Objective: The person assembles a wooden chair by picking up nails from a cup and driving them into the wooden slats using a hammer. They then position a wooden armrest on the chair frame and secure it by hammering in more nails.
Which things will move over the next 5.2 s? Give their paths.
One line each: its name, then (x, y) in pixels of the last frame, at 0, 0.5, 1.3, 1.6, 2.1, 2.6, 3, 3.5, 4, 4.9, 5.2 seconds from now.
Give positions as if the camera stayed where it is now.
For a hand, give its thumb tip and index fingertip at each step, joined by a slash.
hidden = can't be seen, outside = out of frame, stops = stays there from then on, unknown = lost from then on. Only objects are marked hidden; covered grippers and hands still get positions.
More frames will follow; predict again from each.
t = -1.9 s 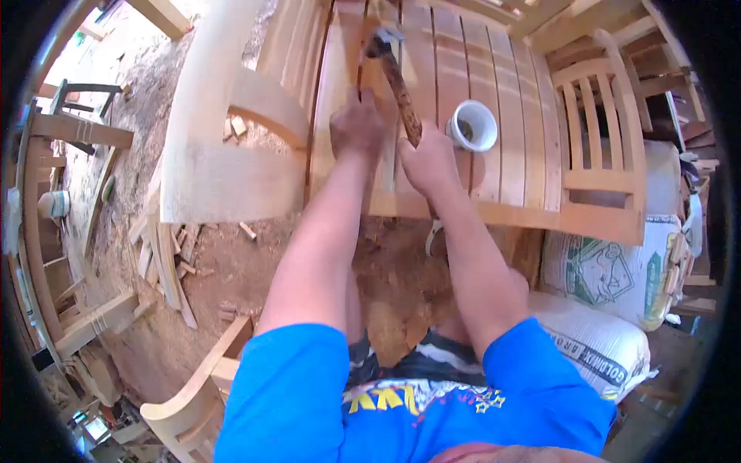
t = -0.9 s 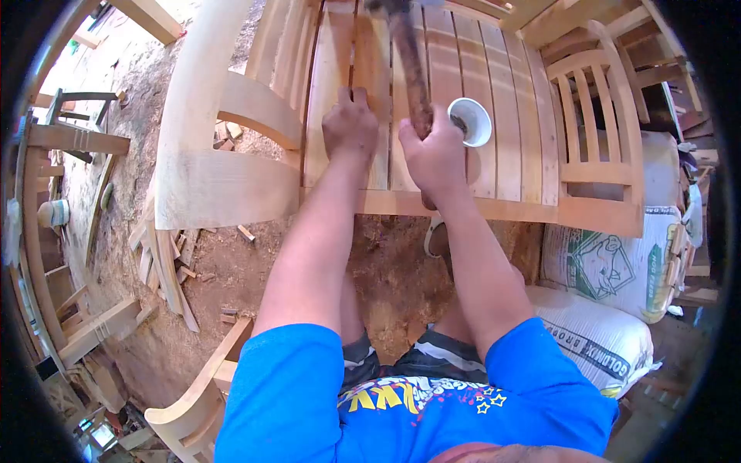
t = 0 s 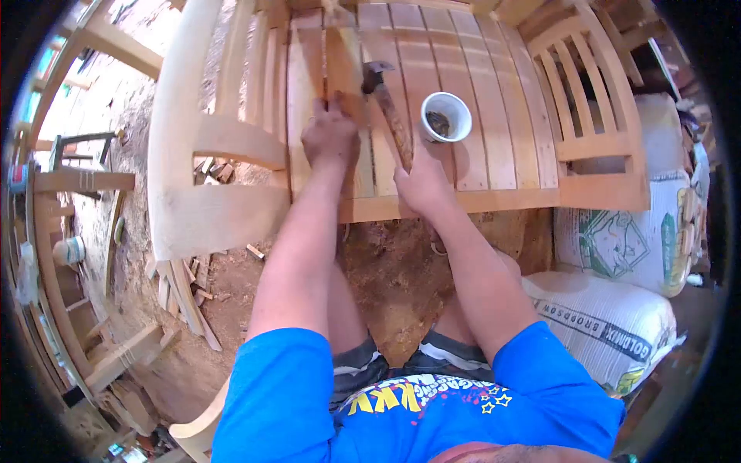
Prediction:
claw hammer with wooden handle: (395, 125) (430, 147) (446, 125) (430, 114) (436, 113) (433, 114) (441, 114) (436, 116) (429, 104) (498, 103) (434, 111)
left hand: (342, 117)/(333, 102) (354, 101)/(351, 85) (368, 93)/(371, 81) (363, 84)/(371, 72) (362, 80)/(366, 74) (368, 71)/(359, 62) (372, 72)/(370, 66) (379, 72)/(375, 68) (386, 74)/(380, 71) (406, 126)/(371, 103) (409, 120)/(374, 97)
right hand: (401, 167)/(413, 158) (445, 192)/(451, 187) (461, 171)/(462, 163) (438, 154)/(448, 148) (427, 140)/(437, 129) (426, 145)/(434, 145) (433, 145)/(441, 145) (430, 148)/(440, 150) (429, 141)/(439, 135) (462, 129)/(473, 118) (432, 131)/(441, 122)

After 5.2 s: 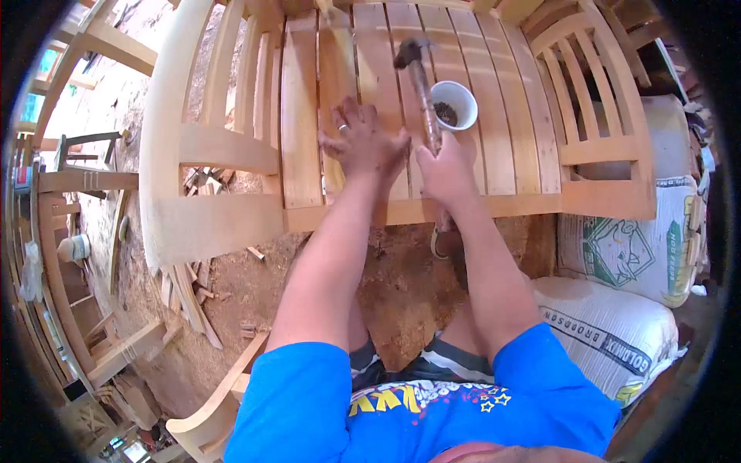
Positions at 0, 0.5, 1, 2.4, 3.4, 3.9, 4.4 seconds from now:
claw hammer with wooden handle: (427, 116) (417, 112) (416, 108) (410, 117) (528, 121) (537, 123) (520, 118)
white plastic cup of nails: (454, 106) (454, 106) (454, 106) (454, 106) (434, 106) (338, 105) (340, 100)
left hand: (402, 125)/(366, 101) (402, 126)/(367, 102) (402, 125)/(366, 101) (402, 131)/(366, 104) (440, 115)/(449, 107) (342, 112)/(328, 104) (376, 88)/(377, 96)
right hand: (425, 136)/(435, 127) (413, 142)/(424, 133) (420, 143)/(432, 132) (423, 150)/(434, 141) (512, 140)/(506, 145) (522, 147)/(518, 154) (501, 140)/(507, 148)

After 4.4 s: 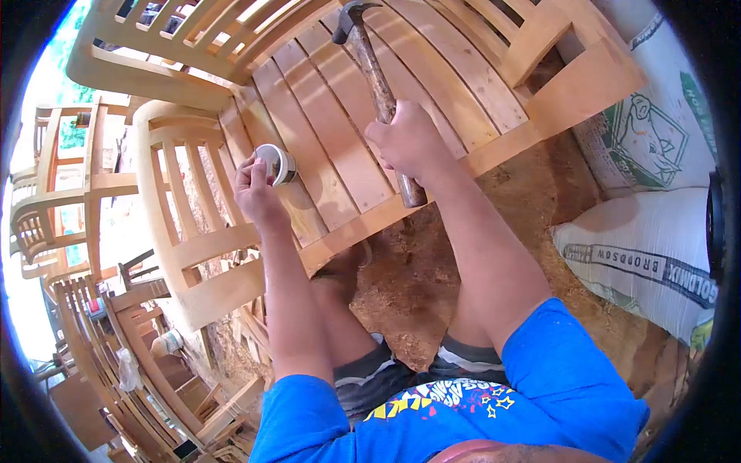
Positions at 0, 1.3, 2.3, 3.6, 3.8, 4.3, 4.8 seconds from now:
claw hammer with wooden handle: (381, 93) (353, 115) (330, 130) (346, 126) (334, 121) (330, 111) (338, 124)
left hand: (258, 160)/(263, 164) (314, 106)/(312, 103) (337, 151)/(323, 145) (336, 153)/(325, 145) (335, 153)/(324, 145) (337, 153)/(325, 144) (346, 147)/(332, 129)
right hand: (374, 128)/(388, 130) (354, 157)/(375, 154) (345, 157)/(359, 149) (362, 161)/(371, 149) (346, 162)/(355, 149) (335, 152)/(347, 137) (349, 168)/(363, 163)

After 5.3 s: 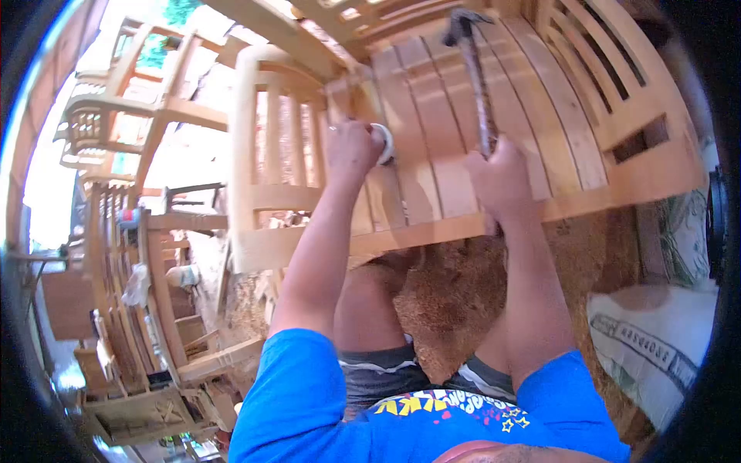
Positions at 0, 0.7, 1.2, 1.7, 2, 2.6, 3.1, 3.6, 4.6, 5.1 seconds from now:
claw hammer with wooden handle: (483, 110) (492, 106) (511, 115) (522, 124) (520, 131) (512, 138) (493, 136) (496, 133) (488, 136) (486, 132)
left hand: (373, 131)/(369, 125) (378, 148)/(366, 136) (406, 118)/(404, 107) (425, 98)/(427, 92) (435, 92)/(437, 85) (462, 103)/(458, 97) (464, 101)/(458, 93) (472, 141)/(456, 126) (473, 145)/(454, 129) (470, 145)/(458, 141)
right hand: (473, 156)/(486, 161) (483, 158)/(494, 161) (499, 159)/(509, 163) (513, 162)/(524, 165) (511, 168)/(522, 170) (503, 173)/(515, 176) (497, 171)/(511, 171) (504, 176)/(517, 173) (492, 178)/(500, 173) (491, 170)/(500, 164)

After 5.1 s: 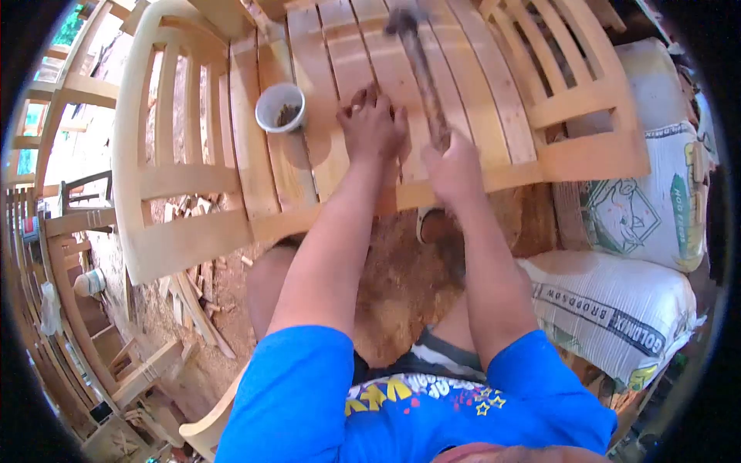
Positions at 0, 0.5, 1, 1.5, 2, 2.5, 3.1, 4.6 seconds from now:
claw hammer with wooden handle: (428, 97) (445, 84) (443, 98) (447, 93) (474, 93) (498, 99) (499, 112) (566, 109)
left hand: (398, 112)/(384, 106) (398, 114)/(383, 103) (403, 111)/(386, 80) (316, 75)/(309, 70) (282, 106)/(284, 96) (312, 77)/(314, 65) (427, 60)/(424, 56) (440, 120)/(419, 107)
right hand: (431, 139)/(440, 134) (441, 134)/(451, 126) (435, 143)/(447, 143) (428, 132)/(433, 139) (452, 122)/(460, 130) (477, 131)/(483, 135) (488, 144)/(491, 153) (517, 119)/(530, 122)

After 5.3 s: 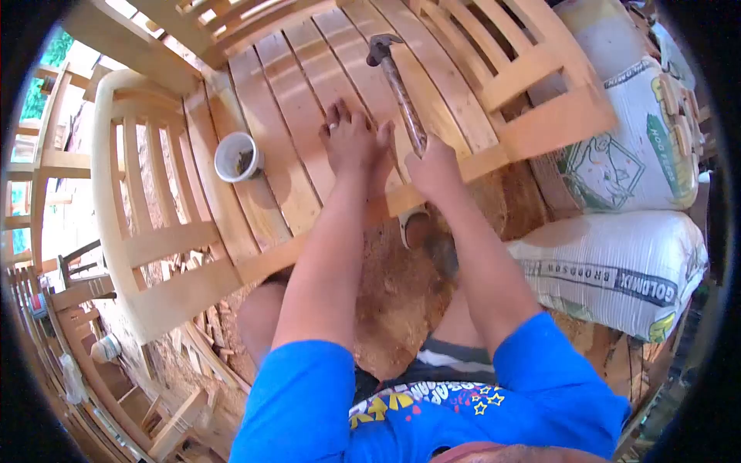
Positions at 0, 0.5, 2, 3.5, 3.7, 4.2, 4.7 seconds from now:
claw hammer with wooden handle: (406, 109) (399, 108) (435, 98) (472, 97) stops
left hand: (386, 125)/(357, 116) (387, 120)/(362, 115) (246, 166)/(237, 160) (395, 59)/(396, 50) (403, 59)/(405, 51) (394, 54)/(394, 50) (399, 56)/(398, 51)
right hand: (409, 151)/(424, 149) (412, 148)/(423, 144) (432, 125)/(438, 130) (468, 127)/(472, 134) (469, 127)/(479, 135) stops

